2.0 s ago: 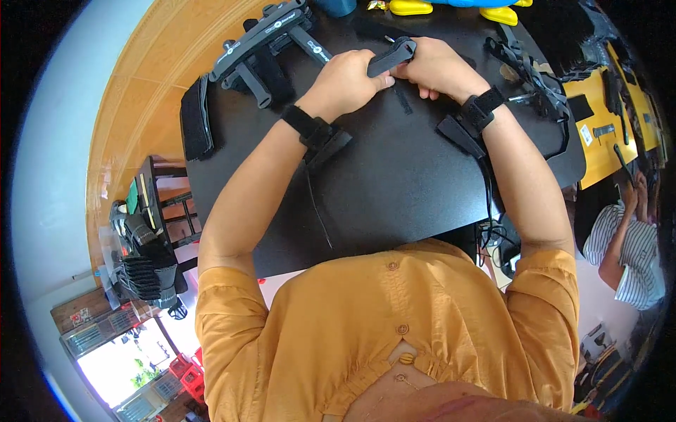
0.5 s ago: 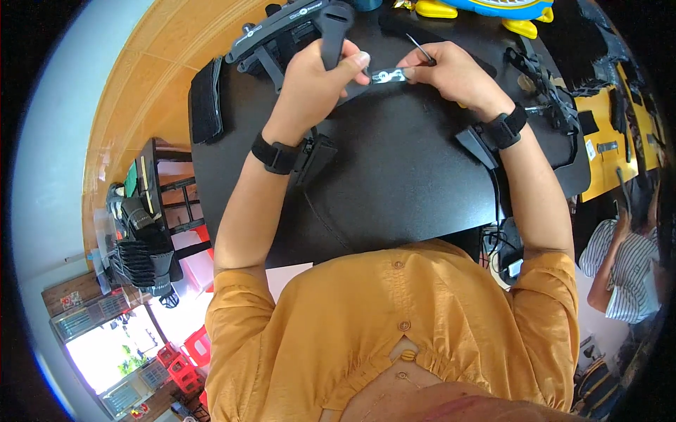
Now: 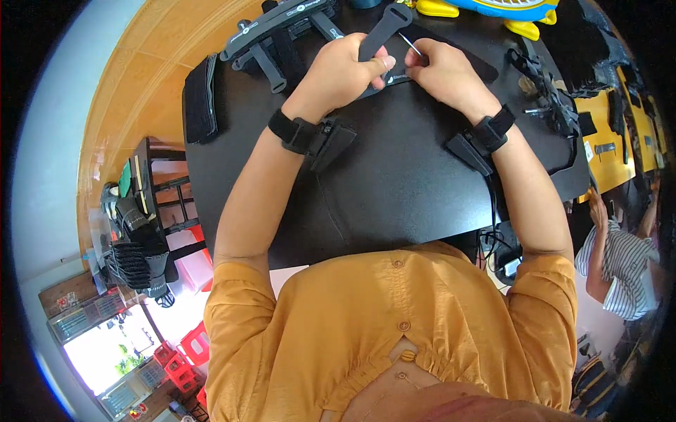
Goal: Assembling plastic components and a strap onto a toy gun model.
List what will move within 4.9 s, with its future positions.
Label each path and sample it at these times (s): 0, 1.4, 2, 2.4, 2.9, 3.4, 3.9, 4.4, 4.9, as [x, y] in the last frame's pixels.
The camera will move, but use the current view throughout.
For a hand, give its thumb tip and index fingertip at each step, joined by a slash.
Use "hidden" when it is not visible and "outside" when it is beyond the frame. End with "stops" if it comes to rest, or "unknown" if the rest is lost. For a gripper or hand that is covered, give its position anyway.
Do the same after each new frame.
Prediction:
bundle of gray hook-and-loop straps: [369, 49] [158, 129] [172, 170] [267, 139] [264, 129] [301, 106] [298, 108] [296, 108] [284, 109]
gray strap with white logo: [375, 89] [278, 84] [347, 114] [378, 99] [350, 98] [366, 96] [365, 99] [366, 93] [363, 92]
gray strap with white logo: hidden [173, 108] [197, 170] [296, 214] stops
yellow-handled screwdriver: [424, 58] [397, 66] [411, 60] [488, 58] [458, 72] [453, 73] [458, 79] [453, 69] [453, 69]
left hand: [389, 59]/[381, 61] [160, 94]/[168, 96] [174, 143]/[185, 133] [297, 136]/[303, 125] [294, 128]/[297, 130] [314, 112]/[300, 118] [308, 111]/[293, 116] [307, 112]/[298, 114] [296, 116]/[280, 124]
right hand: [416, 68]/[411, 60] [381, 68]/[394, 71] [377, 61]/[386, 65] [431, 41]/[432, 46] [415, 61]/[420, 70] [420, 75]/[433, 85] [429, 83]/[438, 90] [425, 71]/[435, 78] [427, 72]/[435, 73]

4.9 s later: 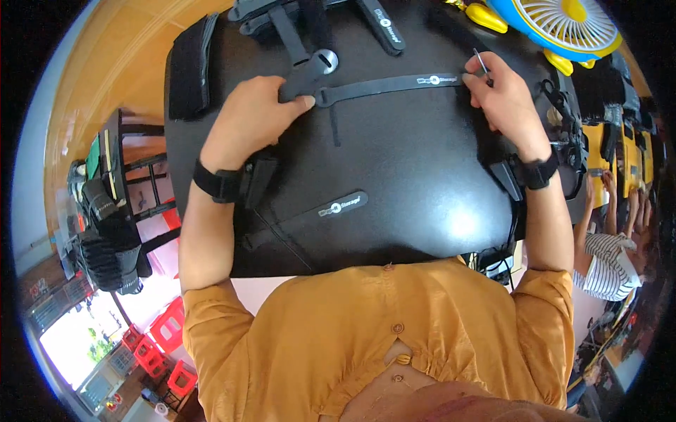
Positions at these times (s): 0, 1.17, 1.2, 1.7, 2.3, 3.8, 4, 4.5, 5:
bundle of gray hook-and-loop straps: [293, 88] [283, 138] [282, 132] [293, 104] [296, 92] [295, 94] [297, 93] [304, 88] [291, 89]
gray strap with white logo: [304, 219] [374, 140] [379, 132] [396, 99] [392, 90] stops
yellow-handled screwdriver: [490, 82] [488, 121] [492, 115] [499, 95] [502, 93] [495, 91] [493, 90] [498, 87] [514, 91]
left hand: [308, 99]/[284, 105] [312, 155]/[312, 146] [312, 145]/[313, 136] [323, 112]/[314, 113] [323, 103]/[313, 108] [319, 103]/[307, 109] [320, 102]/[308, 108] [323, 99]/[306, 108] [316, 101]/[294, 109]
right hand: [464, 79]/[468, 81] [458, 128]/[458, 122] [461, 120]/[465, 122] [469, 91]/[472, 97] [473, 88]/[475, 95] [467, 83]/[471, 93] [465, 83]/[470, 93] [467, 83]/[476, 88] [485, 76]/[483, 79]

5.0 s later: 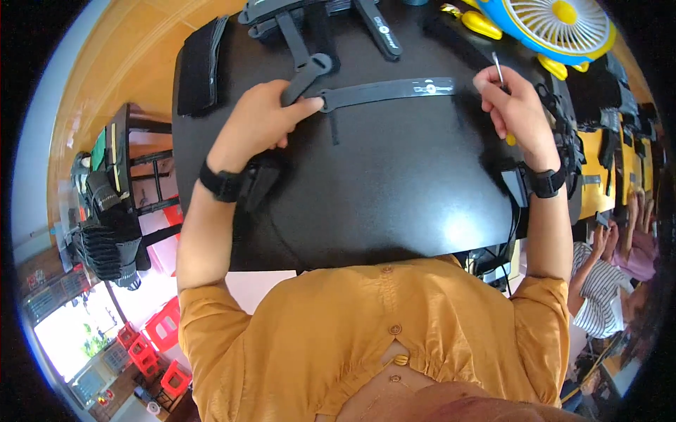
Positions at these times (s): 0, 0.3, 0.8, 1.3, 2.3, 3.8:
bundle of gray hook-and-loop straps: [293, 93] [356, 119] [372, 102] [288, 75] [296, 84] [274, 75]
yellow-handled screwdriver: [505, 95] [430, 117] [441, 101] [385, 138] [379, 138] hidden
left hand: [315, 105]/[295, 112] [378, 130]/[374, 130] [367, 147]/[386, 148] [318, 104]/[341, 89] [324, 106]/[352, 101] [344, 120]/[359, 121]
right hand: [477, 80]/[475, 84] [394, 111]/[397, 106] [424, 58]/[412, 72] [375, 146]/[364, 136] [385, 147]/[371, 131] [393, 141]/[352, 114]

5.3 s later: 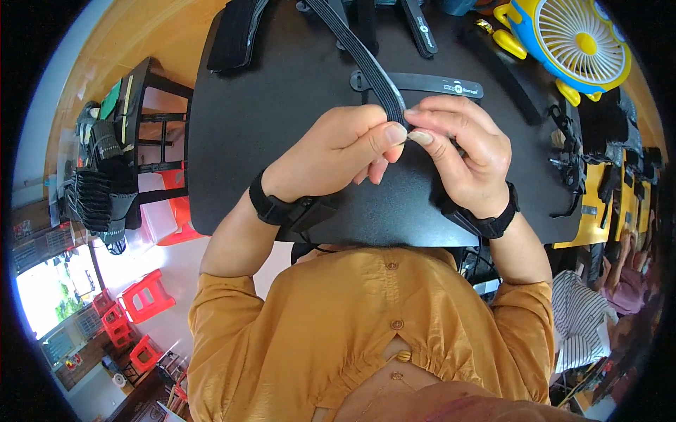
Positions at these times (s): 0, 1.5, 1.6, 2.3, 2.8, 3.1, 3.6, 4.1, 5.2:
bundle of gray hook-and-loop straps: [359, 55] hidden [336, 50] [343, 53] [307, 78] [293, 98] [314, 146] [317, 175] [279, 236]
yellow-handled screwdriver: hidden [418, 118] [418, 119] hidden hidden hidden [416, 217] [389, 231] hidden
right hand: [417, 134]/[412, 115] [421, 125]/[418, 120] [421, 126]/[418, 120] [408, 128]/[397, 92] [402, 143]/[372, 113] [389, 159]/[364, 133] [381, 217]/[370, 197] [386, 237]/[391, 232] [363, 277]/[376, 269]

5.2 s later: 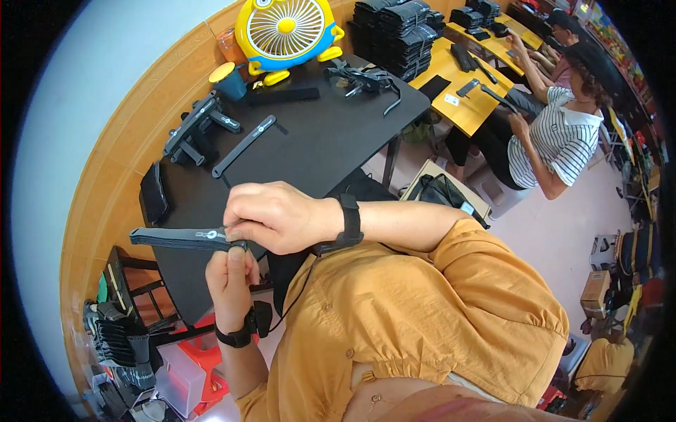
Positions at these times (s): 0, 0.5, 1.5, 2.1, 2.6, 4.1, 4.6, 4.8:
bundle of gray hook-and-loop straps: [185, 238] [206, 209] [253, 145] [302, 145] [276, 199] [270, 203] stops
gray strap with white logo: hidden hidden [264, 171] [304, 146] [399, 80] [257, 156] stops
yellow-handled screwdriver: hidden [247, 214] [298, 158] [317, 159] [415, 82] [299, 111] stops
left hand: [237, 247]/[247, 268] [226, 224]/[246, 230] [253, 176]/[261, 162] [294, 171]/[308, 177] [252, 218]/[249, 218] [224, 182]/[224, 190] [228, 185]/[226, 195] [226, 185]/[225, 196]
right hand: [236, 236]/[238, 226] [242, 226]/[244, 218] [276, 171]/[270, 158] [310, 123]/[301, 124] [418, 46]/[405, 47] [286, 123]/[293, 126] stops

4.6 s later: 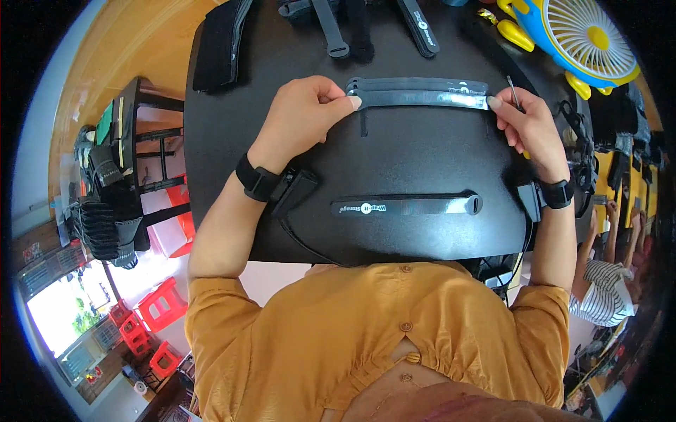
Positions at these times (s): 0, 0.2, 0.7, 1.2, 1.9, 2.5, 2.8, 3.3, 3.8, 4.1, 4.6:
yellow-handled screwdriver: [519, 111] [520, 110] [513, 108] [517, 108] [512, 105] [509, 103] [519, 107] [521, 109] [513, 103] [508, 100] [501, 95]
left hand: [356, 101]/[341, 107] [354, 101]/[338, 107] [350, 102]/[333, 110] [356, 99]/[339, 107] [352, 99]/[336, 107] [351, 99]/[334, 106] [348, 95]/[329, 110] [347, 97]/[328, 111] [339, 89]/[326, 109] [432, 195]/[429, 189] unknown
right hand: [492, 100]/[494, 107] [491, 99]/[493, 107] [484, 98]/[488, 108] [488, 97]/[493, 108] [485, 96]/[489, 107] [486, 95]/[489, 104] [498, 89]/[497, 91] [498, 90]/[495, 93] unknown

